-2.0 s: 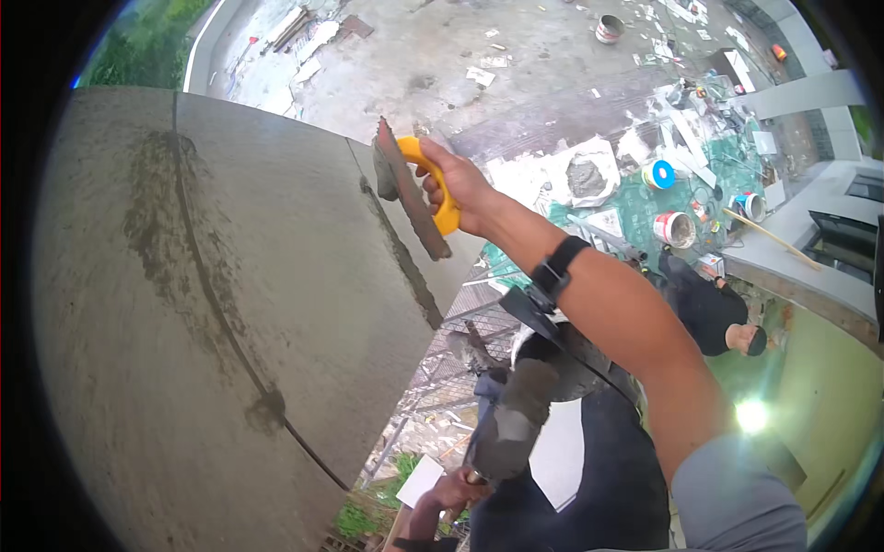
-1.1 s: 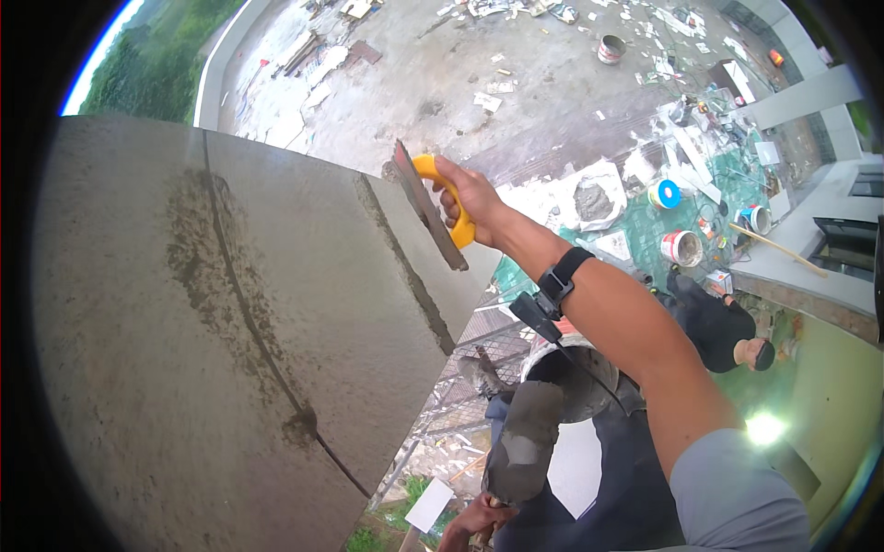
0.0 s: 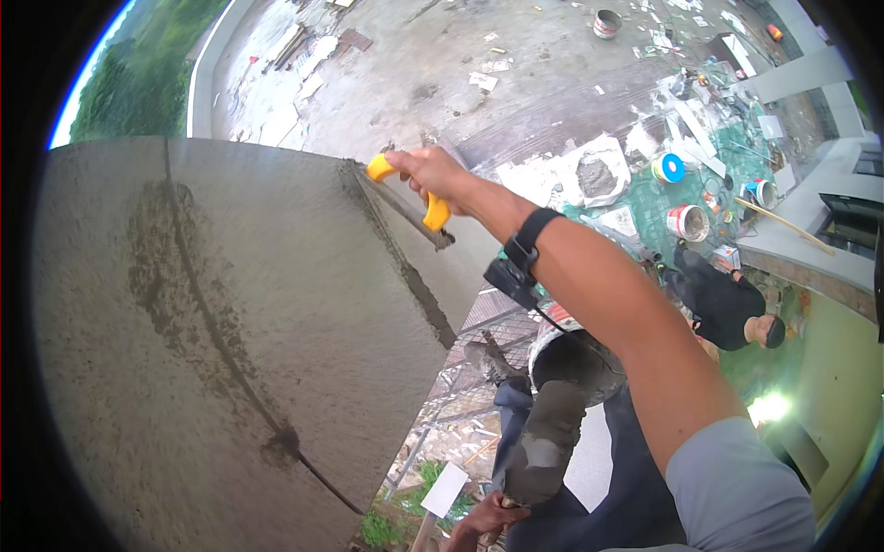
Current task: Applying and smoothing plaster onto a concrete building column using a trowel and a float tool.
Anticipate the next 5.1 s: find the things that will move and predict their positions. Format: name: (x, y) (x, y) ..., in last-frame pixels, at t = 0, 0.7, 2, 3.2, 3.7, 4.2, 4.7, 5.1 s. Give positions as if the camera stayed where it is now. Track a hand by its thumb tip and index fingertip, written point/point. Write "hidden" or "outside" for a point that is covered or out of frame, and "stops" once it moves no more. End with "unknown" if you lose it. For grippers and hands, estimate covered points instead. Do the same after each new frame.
yellow-handled grout float: (405, 201) (483, 329) (483, 279) (665, 387) (641, 403) (439, 415) (429, 403) (437, 387)
wooden-handled mortar trowel: (544, 444) (533, 460) (532, 447) (553, 358) (553, 355) (531, 422) (535, 436) (543, 433)
left hand: (528, 512)/(519, 516) (520, 525)/(513, 523) (528, 518)/(519, 518) (586, 455)/(575, 463) (579, 451)/(570, 453) (560, 497)/(553, 501) (561, 510)/(555, 510) (562, 511)/(557, 509)
right hand: (387, 154)/(397, 177) (461, 308)/(475, 306) (451, 258)/(475, 267) (662, 408)/(678, 374) (642, 420)/(657, 393) (472, 425)/(469, 389) (458, 401)/(445, 381) (444, 377)/(439, 343)

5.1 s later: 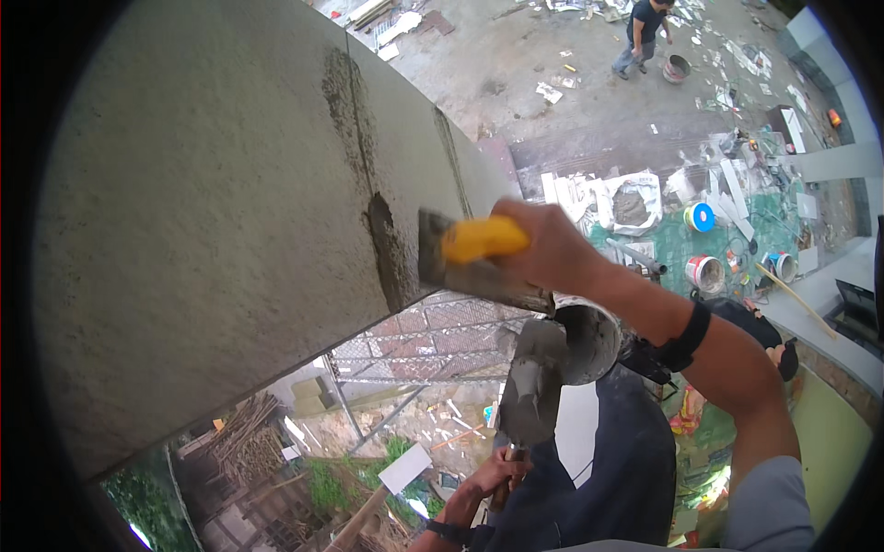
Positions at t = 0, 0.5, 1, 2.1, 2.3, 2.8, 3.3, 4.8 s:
yellow-handled grout float: (479, 254) (451, 281) (650, 318) (466, 25) outside outside outside (189, 142)
wooden-handled mortar trowel: (532, 384) (532, 390) (532, 343) (537, 327) (533, 344) (507, 351) (530, 350) (530, 355)
left hand: (531, 466)/(527, 464) (532, 468)/(525, 468) (537, 435)/(526, 439) (555, 421)/(550, 421) (550, 432)/(552, 435) (538, 447)/(544, 445) (546, 443)/(552, 443) (542, 440)/(545, 434)
right hand: (487, 246)/(492, 220) (451, 271)/(452, 256) (646, 326)/(651, 300) (494, 26)/outside outside unknown

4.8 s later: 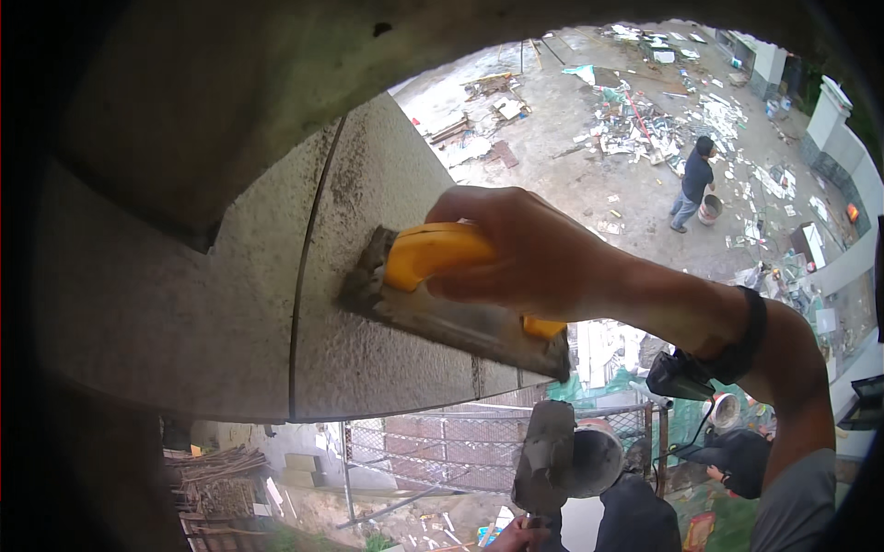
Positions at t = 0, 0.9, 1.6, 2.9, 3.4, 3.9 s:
yellow-handled grout float: (449, 293) (612, 380) (625, 423) (414, 372) (487, 153) (467, 187)
wooden-handled mortar trowel: (544, 460) (549, 438) (533, 436) (559, 454) (553, 458) (541, 458)
right hand: (428, 261)/(436, 236) (620, 388)/(617, 359) (626, 436)/(628, 418) (435, 399)/(415, 334) (479, 82)/(474, 102) (445, 101)/(440, 123)

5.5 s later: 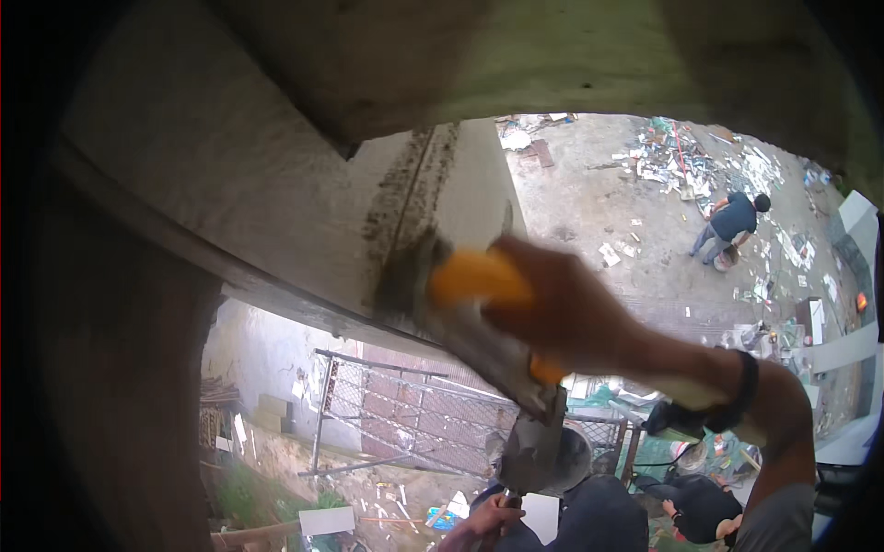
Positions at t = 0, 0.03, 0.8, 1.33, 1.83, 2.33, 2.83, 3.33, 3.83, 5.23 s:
yellow-handled grout float: (477, 315) (478, 336) (604, 433) (641, 419) (616, 402) (550, 362) (483, 319) (514, 359) (538, 360) (513, 356)
wooden-handled mortar trowel: (532, 444) (532, 450) (550, 423) (544, 421) (562, 438) (492, 464) (492, 465) (502, 467) (505, 471) (501, 480)
left hand: (525, 512)/(517, 512) (525, 512)/(517, 512) (548, 516)/(543, 511) (536, 504)/(526, 503) (533, 514)/(532, 503) (502, 534)/(498, 526) (489, 537)/(483, 537) (490, 536)/(482, 535) (486, 537)/(476, 535) (463, 535)/(458, 533)
right hand: (476, 303)/(486, 268) (487, 335)/(495, 299) (611, 442)/(615, 419) (642, 467)/(645, 452) (612, 454)/(622, 427) (522, 439)/(533, 409) (466, 407)/(471, 359) (495, 420)/(508, 394) (519, 392)/(527, 377) (507, 389)/(516, 382)

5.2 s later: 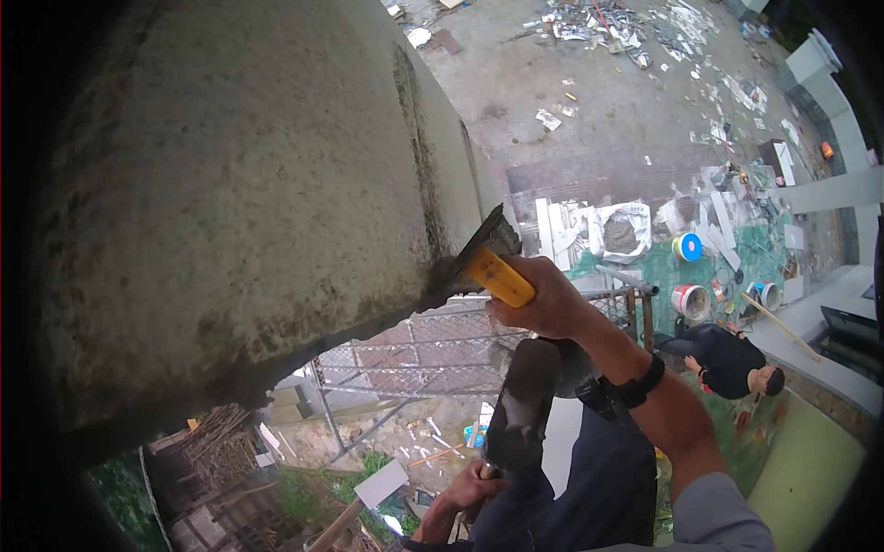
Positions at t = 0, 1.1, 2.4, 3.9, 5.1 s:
yellow-handled grout float: (481, 265) (482, 264) (493, 261) (474, 327) (477, 315)
wooden-handled mortar trowel: (522, 407) (509, 406) (494, 403) (396, 439) (387, 428)
left hand: (506, 485)/(500, 485) (500, 482)/(492, 482) (487, 476)/(479, 478) (419, 518)/(413, 518) (410, 516)/(408, 515)
right hand: (490, 313)/(498, 298) (498, 294)/(495, 281) (500, 282)/(500, 268) (492, 302)/(484, 306) (490, 297)/(488, 294)

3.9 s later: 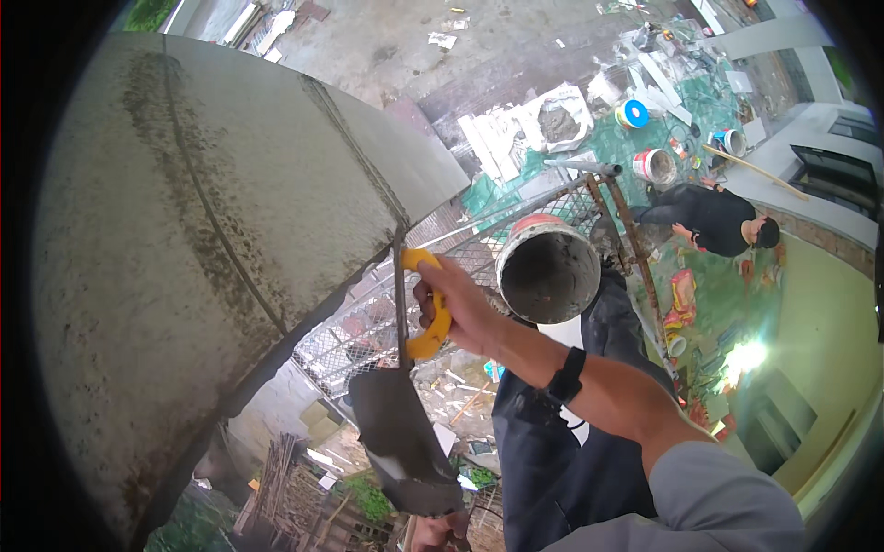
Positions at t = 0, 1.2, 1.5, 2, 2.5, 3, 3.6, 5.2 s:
yellow-handled grout float: (414, 304) (421, 279) (442, 272) (428, 285) (433, 262) (460, 296) (363, 433) hidden
wooden-handled mortar trowel: (403, 442) (392, 431) (397, 432) (399, 429) (405, 427) (403, 419) (411, 454) hidden
left hand: (463, 513)/(457, 514) (456, 509)/(454, 508) (458, 509)/(456, 510) (458, 505)/(454, 507) (461, 504)/(458, 507) (466, 493)/(459, 490) (462, 494)/(455, 495) unknown
right hand: (421, 265)/(416, 272) (426, 252)/(425, 248) (445, 246)/(445, 249) (427, 263)/(428, 264) (438, 226)/(434, 236) (467, 289)/(461, 293) (381, 383)/(371, 404) unknown

